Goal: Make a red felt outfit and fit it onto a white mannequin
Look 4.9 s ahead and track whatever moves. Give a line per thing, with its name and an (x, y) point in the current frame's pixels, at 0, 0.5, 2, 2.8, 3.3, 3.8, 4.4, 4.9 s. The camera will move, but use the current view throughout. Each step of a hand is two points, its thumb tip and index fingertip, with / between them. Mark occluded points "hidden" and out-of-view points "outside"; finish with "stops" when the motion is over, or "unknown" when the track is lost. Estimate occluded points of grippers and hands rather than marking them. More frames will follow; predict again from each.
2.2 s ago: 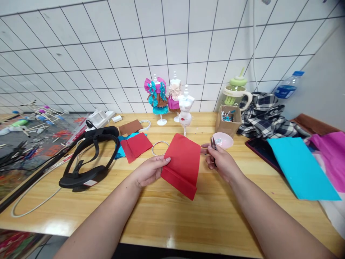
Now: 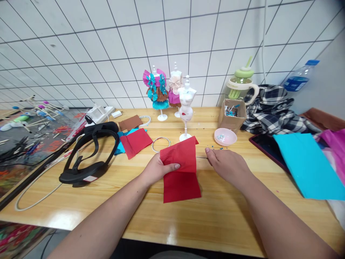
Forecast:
black thread snips: (204, 158) (200, 161) (198, 163) stops
right hand: (206, 149)/(211, 164) (203, 152)/(209, 168) (200, 154)/(205, 170) stops

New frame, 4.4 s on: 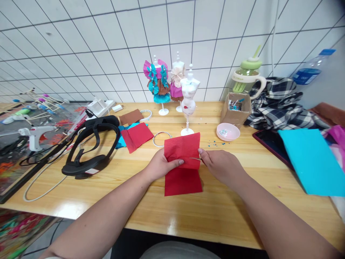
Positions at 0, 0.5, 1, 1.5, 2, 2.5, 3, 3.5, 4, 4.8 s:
right hand: (200, 149)/(205, 165) (199, 150)/(205, 165) (199, 151)/(205, 166) (197, 152)/(203, 165) (197, 153)/(203, 166) (196, 153)/(202, 165) (196, 154)/(202, 166) stops

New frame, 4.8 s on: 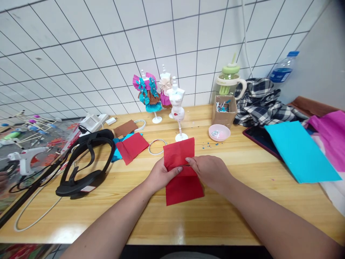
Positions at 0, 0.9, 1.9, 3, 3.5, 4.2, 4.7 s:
red felt sheet: (183, 173) (185, 174) (185, 176) (186, 177) (187, 178) (187, 180) (187, 182)
left hand: (184, 167)/(182, 158) (185, 169)/(184, 161) (183, 168)/(183, 153) (184, 168)/(174, 142) (185, 170)/(175, 141) (186, 172)/(177, 143) (187, 174)/(178, 144)
right hand: (188, 159)/(195, 170) (187, 160)/(194, 171) (188, 158)/(195, 168) (185, 159)/(192, 175) stops

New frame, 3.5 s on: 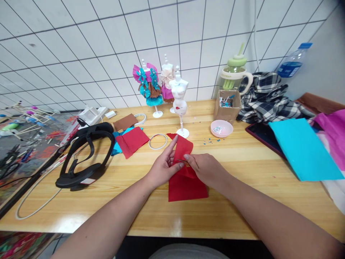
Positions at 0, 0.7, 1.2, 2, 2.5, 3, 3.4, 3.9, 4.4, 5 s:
red felt sheet: (187, 173) (187, 175) (187, 177) (183, 187) (178, 179) (137, 142) stops
small red felt piece: hidden hidden hidden (202, 156) (193, 150) (182, 141) (184, 148) (182, 148) (179, 147) (186, 161)
black thread snips: (185, 163) (183, 163) (183, 162) (204, 145) (205, 138) (205, 137) (203, 137) (204, 137) (204, 140) (197, 145)
left hand: (186, 164)/(176, 136) (187, 167)/(178, 138) (187, 169)/(178, 139) (175, 175)/(175, 173) (169, 165)/(167, 166) (174, 140)/(179, 142) (176, 147)/(180, 145) (171, 141)/(175, 141) (171, 141)/(174, 139) (189, 156)/(189, 150)
right hand: (185, 155)/(190, 169) (184, 156)/(190, 169) (185, 156)/(192, 169) (197, 156)/(202, 145) (198, 140)/(198, 146) (194, 147)/(195, 143) (195, 143)/(194, 138) (195, 141)/(195, 139) (193, 143)/(196, 145) (185, 153)/(188, 150)

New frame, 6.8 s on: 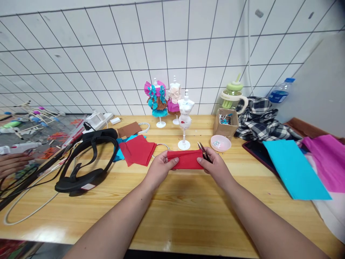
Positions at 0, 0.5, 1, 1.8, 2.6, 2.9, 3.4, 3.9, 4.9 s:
small red felt piece: (185, 160) (188, 160) (185, 159) (184, 170) (185, 160) (187, 162) (187, 171) (188, 166) (191, 165)
left hand: (182, 158)/(180, 156) (176, 161)/(176, 159) (171, 162)/(180, 161) (178, 158)/(180, 154) (189, 162)/(188, 163) (189, 163)/(187, 159) (185, 165)/(184, 164) (189, 164)/(189, 170) (198, 174)/(196, 173)
right hand: (197, 158)/(197, 153) (203, 162)/(200, 154) (199, 155)/(199, 156) (193, 164)/(194, 161) (187, 163)/(189, 162) (189, 165)/(190, 164) (191, 167)/(190, 164) (194, 162)/(190, 162) (196, 157)/(196, 160)

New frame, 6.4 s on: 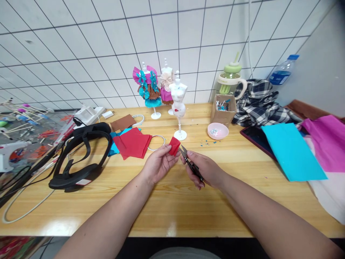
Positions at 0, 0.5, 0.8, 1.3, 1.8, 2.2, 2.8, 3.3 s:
small red felt piece: (174, 146) (176, 147) (175, 150) (174, 151) (173, 151) (172, 152) (173, 155) (171, 153)
left hand: (171, 147)/(173, 146) (174, 149)/(176, 146) (176, 153)/(178, 149) (178, 149)/(178, 152) (178, 150)/(176, 152) (179, 157)/(179, 156) (179, 154)/(179, 157) (179, 155)/(177, 155)
right hand: (186, 152)/(183, 162) (187, 150)/(184, 159) (187, 150)/(183, 161) (187, 153)/(182, 163) (188, 151)/(184, 165) (186, 153)/(184, 168) stops

